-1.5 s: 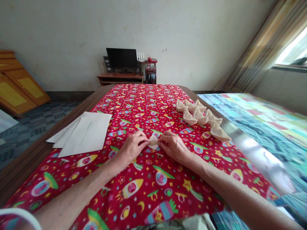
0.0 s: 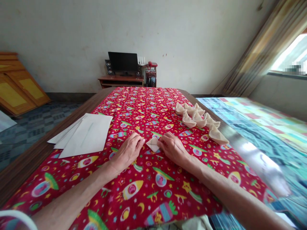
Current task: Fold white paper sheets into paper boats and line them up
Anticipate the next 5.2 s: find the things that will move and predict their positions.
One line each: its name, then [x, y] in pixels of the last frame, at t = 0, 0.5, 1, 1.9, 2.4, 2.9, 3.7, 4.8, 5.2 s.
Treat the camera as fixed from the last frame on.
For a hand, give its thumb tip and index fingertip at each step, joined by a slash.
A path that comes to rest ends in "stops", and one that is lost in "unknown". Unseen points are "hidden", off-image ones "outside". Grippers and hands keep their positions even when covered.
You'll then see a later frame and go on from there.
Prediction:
folded white paper boat: [153, 144] [148, 138] [153, 146] [152, 147] [152, 147] [153, 146] [154, 150] [153, 135] [153, 140]
left hand: [144, 140]/[143, 146] [142, 138]/[142, 142] [150, 146]/[150, 146] [147, 146]/[146, 148] [146, 144]/[144, 148] [147, 145]/[144, 147] [153, 141]/[152, 143] [139, 131]/[139, 134] [140, 138]/[142, 137]
right hand: [159, 142]/[161, 145] [155, 146]/[152, 147] [158, 144]/[157, 146] [157, 145]/[159, 147] [156, 145]/[159, 145] [157, 145]/[160, 146] [155, 143]/[155, 143] [168, 131]/[167, 135] [167, 136]/[167, 138]

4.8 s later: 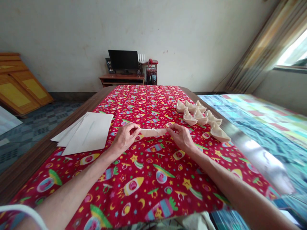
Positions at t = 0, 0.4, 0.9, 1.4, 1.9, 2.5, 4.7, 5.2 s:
folded white paper boat: [153, 133] [154, 138] [156, 137] [156, 138] [155, 139] [153, 138] [155, 143] [155, 143]
left hand: [140, 129]/[139, 131] [141, 136]/[143, 135] [141, 149]/[158, 139] [139, 150]/[156, 140] [134, 150]/[148, 143] [139, 137]/[143, 138] unknown
right hand: [168, 129]/[168, 132] [168, 133]/[168, 136] [168, 134]/[166, 134] [163, 145]/[157, 140] [168, 145]/[162, 142] [163, 139]/[164, 136] [159, 141]/[160, 146] [159, 140]/[158, 136]

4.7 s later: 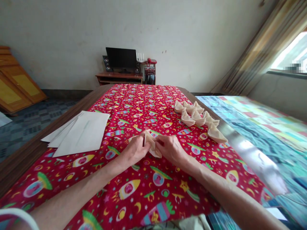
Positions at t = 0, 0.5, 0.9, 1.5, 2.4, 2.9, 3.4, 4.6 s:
folded white paper boat: [153, 144] [152, 144] [158, 138] [220, 126] [214, 127] stops
white paper sheet: [84, 132] [84, 132] [84, 132] [84, 132] [84, 132] [84, 132] [87, 131] [123, 129]
right hand: [157, 142]/[158, 147] [156, 141]/[155, 136] [162, 138]/[161, 141] [225, 126]/[224, 129] [218, 132]/[220, 137] [188, 137]/[192, 144] [166, 142]/[169, 147] [165, 143]/[163, 141]

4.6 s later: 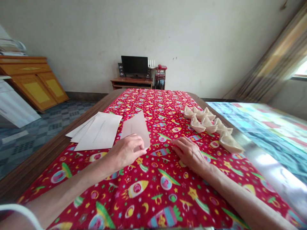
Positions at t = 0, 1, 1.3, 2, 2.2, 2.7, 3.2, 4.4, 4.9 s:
white paper sheet: [136, 130] [160, 143] [160, 141] stops
left hand: [144, 150]/[142, 152] [148, 154]/[151, 156] [147, 145]/[142, 153] [147, 138]/[145, 136] [154, 138]/[157, 128] [162, 154]/[167, 145] [161, 156]/[168, 148] [146, 157]/[152, 149] [160, 144]/[160, 133]
right hand: [174, 147]/[171, 146] [177, 154]/[174, 158] [172, 142]/[178, 150] [170, 138]/[173, 143] [169, 138]/[173, 142] [170, 138]/[173, 142] [172, 136]/[173, 132] [173, 160]/[168, 148] [162, 145]/[161, 134]

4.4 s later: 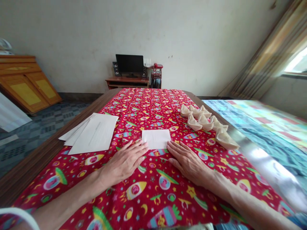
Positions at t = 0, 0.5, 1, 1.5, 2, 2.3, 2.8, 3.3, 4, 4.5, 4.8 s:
left hand: [144, 157]/[150, 148] [157, 143]/[157, 133] [146, 144]/[148, 135] [139, 136]/[147, 130] [143, 140]/[150, 140] [147, 147]/[153, 144] [149, 148]/[148, 149] [146, 139]/[144, 143] [153, 144]/[159, 138] [155, 150]/[162, 141] [155, 150]/[162, 143]
right hand: [171, 159]/[166, 147] [160, 145]/[158, 133] [157, 149]/[157, 136] [156, 146]/[156, 147] [164, 143]/[158, 142] [165, 145]/[161, 145] [168, 147]/[164, 148] [164, 139]/[169, 146] [164, 137]/[167, 142] [164, 138]/[168, 142] [166, 137]/[167, 139]

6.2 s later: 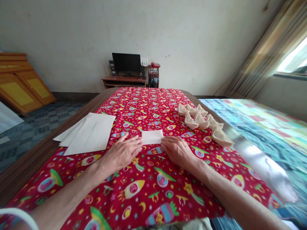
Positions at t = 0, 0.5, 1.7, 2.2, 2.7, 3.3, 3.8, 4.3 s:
left hand: [141, 149]/[146, 144] [144, 148]/[148, 145] [148, 154]/[150, 154] [147, 146]/[145, 151] [146, 146]/[143, 152] [145, 146]/[145, 149] [148, 150]/[156, 149] [143, 152]/[156, 148]
right hand: [163, 145]/[162, 148] [162, 139]/[165, 140] [158, 150]/[162, 153] [162, 152]/[167, 156] [160, 155]/[160, 153] stops

